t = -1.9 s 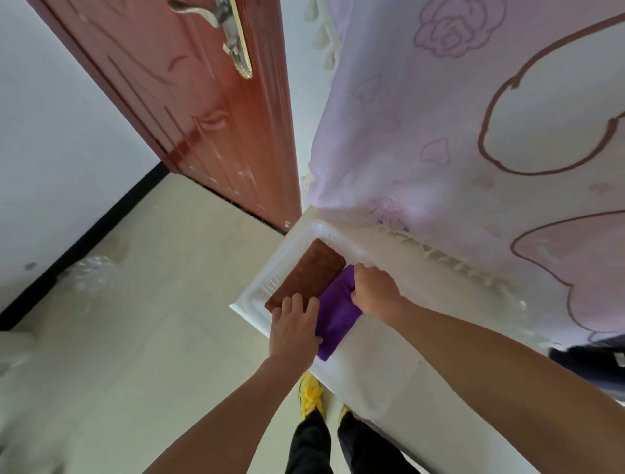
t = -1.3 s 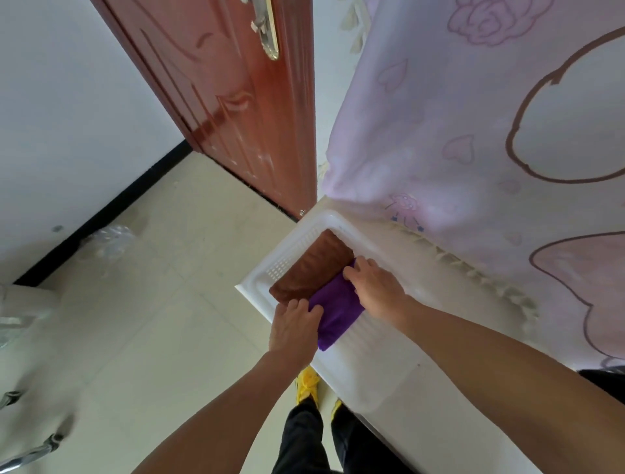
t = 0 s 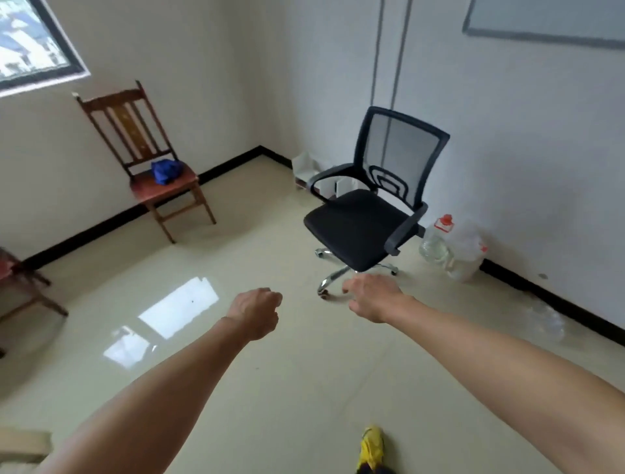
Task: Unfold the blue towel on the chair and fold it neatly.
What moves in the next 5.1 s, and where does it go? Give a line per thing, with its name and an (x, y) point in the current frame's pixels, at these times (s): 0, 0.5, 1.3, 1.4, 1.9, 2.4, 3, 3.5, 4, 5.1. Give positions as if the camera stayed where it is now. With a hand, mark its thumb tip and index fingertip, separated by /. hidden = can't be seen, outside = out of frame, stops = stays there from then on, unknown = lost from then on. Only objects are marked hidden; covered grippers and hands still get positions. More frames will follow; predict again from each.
blue towel: (166, 171) (166, 171) (166, 171) (166, 171) (166, 171) (166, 171) (157, 177) (147, 172) (141, 176) (151, 179)
left hand: (272, 308)/(277, 303) (176, 236)/(175, 237) (100, 166)/(104, 167) (103, 159)/(107, 159) (98, 148)/(99, 150) (106, 156)/(107, 158) (140, 173)/(141, 172) (123, 171)/(124, 171) (114, 171)/(114, 169) (136, 184)/(135, 184)
right hand: (350, 295)/(343, 286) (234, 205)/(229, 204) (151, 154)/(151, 155) (152, 150)/(152, 150) (137, 134)/(137, 136) (141, 145)/(142, 146) (161, 168)/(166, 165) (150, 169)/(151, 169) (149, 174)/(152, 174) (160, 171)/(162, 173)

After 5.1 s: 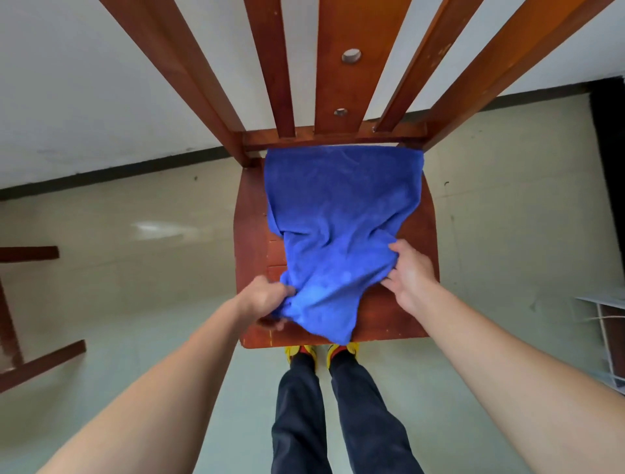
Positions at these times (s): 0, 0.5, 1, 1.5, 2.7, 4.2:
blue towel: (337, 235) (348, 251) (330, 269) (330, 269) (336, 253) (338, 242)
left hand: (290, 297)/(286, 305) (314, 280)/(302, 276) (285, 277)/(266, 267) (262, 203)/(242, 198) (291, 322)/(282, 328) (308, 318)/(286, 314)
right hand: (384, 247)/(380, 245) (396, 281)/(400, 281) (397, 286)/(403, 288) (384, 192)/(391, 188) (407, 313)/(411, 318) (402, 301)/(407, 293)

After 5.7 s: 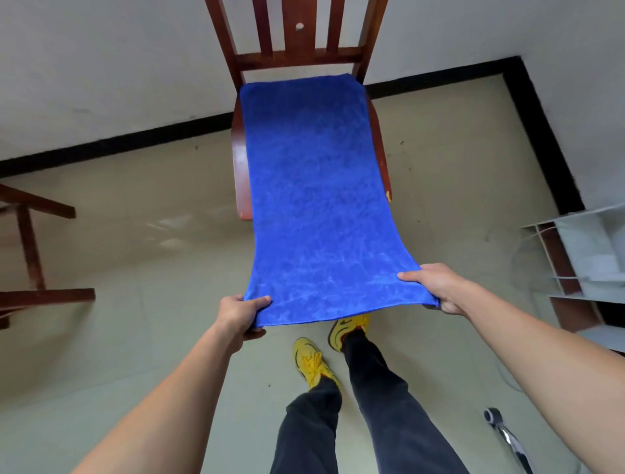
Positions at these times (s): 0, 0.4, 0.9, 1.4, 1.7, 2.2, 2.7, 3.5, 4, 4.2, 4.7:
blue towel: (320, 205) (320, 201) (315, 148) (316, 133) (314, 140) (313, 135) (308, 133) (313, 172) (314, 158) stops
left hand: (273, 300)/(266, 303) (250, 305)/(241, 302) (245, 188)/(240, 180) (253, 137)/(252, 134) (283, 152)/(271, 156) (251, 131)/(250, 129) (246, 79)/(241, 84) (267, 200)/(261, 200) (253, 136)/(251, 136) (244, 134)/(250, 138) (250, 115)/(248, 125)
right hand: (397, 280)/(399, 279) (403, 282)/(409, 270) (420, 158)/(416, 154) (387, 95)/(389, 93) (376, 101)/(377, 102) (380, 101)/(381, 103) (354, 79)/(357, 79) (365, 157)/(373, 157) (378, 112)/(378, 113) (379, 99)/(380, 100) (369, 106)/(370, 105)

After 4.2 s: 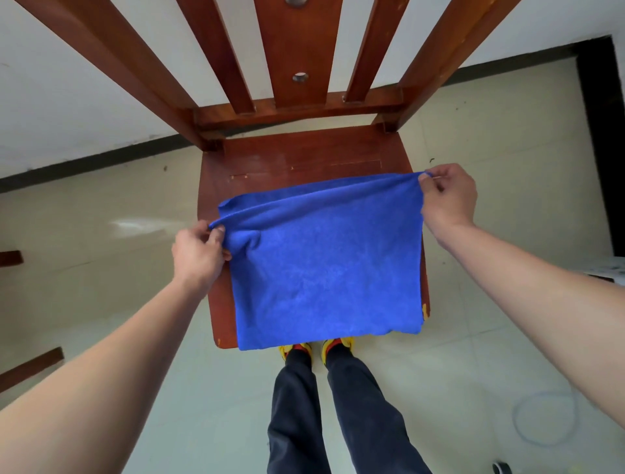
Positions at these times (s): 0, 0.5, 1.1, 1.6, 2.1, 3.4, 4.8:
blue towel: (324, 262) (322, 260) (322, 260) (322, 256) (323, 262) (330, 303) (326, 254)
left hand: (217, 228)/(226, 236) (224, 193)/(223, 209) (242, 221)/(222, 227) (249, 320)/(231, 334) (274, 345)/(266, 346) (260, 397)/(258, 386) (230, 221)/(224, 229)
right hand: (426, 174)/(426, 176) (406, 172)/(408, 174) (415, 195)/(426, 200) (420, 319)/(429, 317) (400, 335)/(404, 340) (440, 368)/(442, 369) (411, 204)/(418, 207)

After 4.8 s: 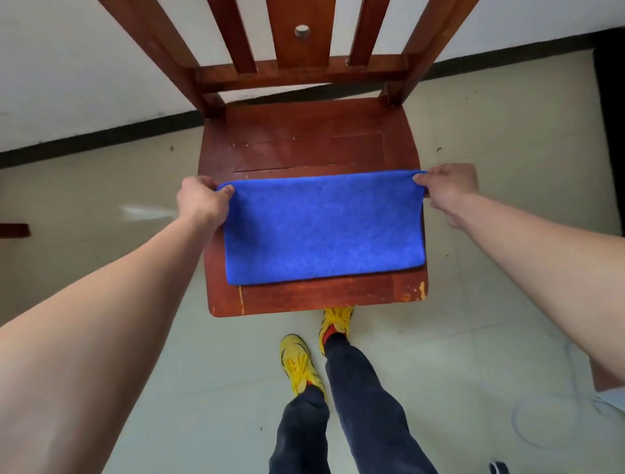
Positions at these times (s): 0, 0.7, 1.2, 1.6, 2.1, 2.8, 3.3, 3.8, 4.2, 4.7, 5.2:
blue towel: (324, 227) (324, 225) (326, 226) (282, 223) (271, 227) (275, 228) (304, 224) (284, 242) (286, 248) (290, 257) (330, 301)
left hand: (229, 186)/(223, 195) (274, 272)/(276, 276) (291, 218)/(287, 199) (227, 218)/(225, 215) (174, 216)/(175, 213) (230, 191)/(248, 185) (279, 176)/(279, 207) (249, 224)/(247, 207) (246, 227)/(257, 222) (255, 248)/(281, 207) (263, 281)/(279, 257)
right hand: (413, 178)/(419, 180) (405, 236)/(410, 240) (395, 218)/(401, 216) (318, 213)/(332, 195) (225, 239)/(243, 219) (305, 250)/(337, 244) (339, 240)/(347, 230) (319, 294)/(308, 280) (306, 286)/(303, 287) (306, 285)/(326, 243) (367, 354)/(377, 307)

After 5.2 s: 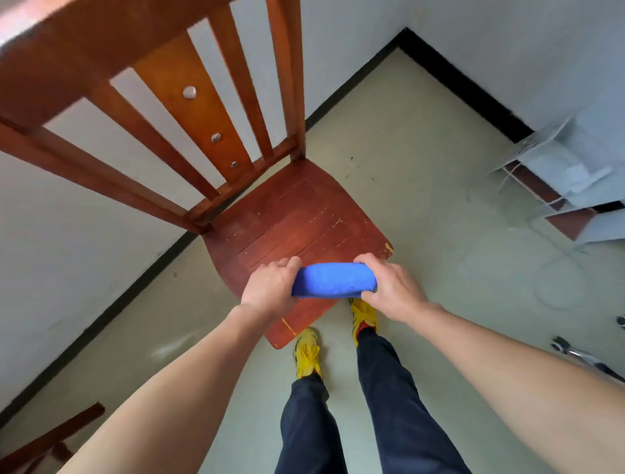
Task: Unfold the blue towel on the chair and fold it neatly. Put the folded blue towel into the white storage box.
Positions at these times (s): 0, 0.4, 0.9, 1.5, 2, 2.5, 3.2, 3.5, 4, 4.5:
blue towel: (333, 280) (540, 356) outside hidden hidden hidden hidden hidden hidden outside
left hand: (293, 291)/(294, 274) (476, 323)/(506, 307) outside unknown
right hand: (368, 293)/(358, 267) (568, 400)/(579, 352) outside unknown

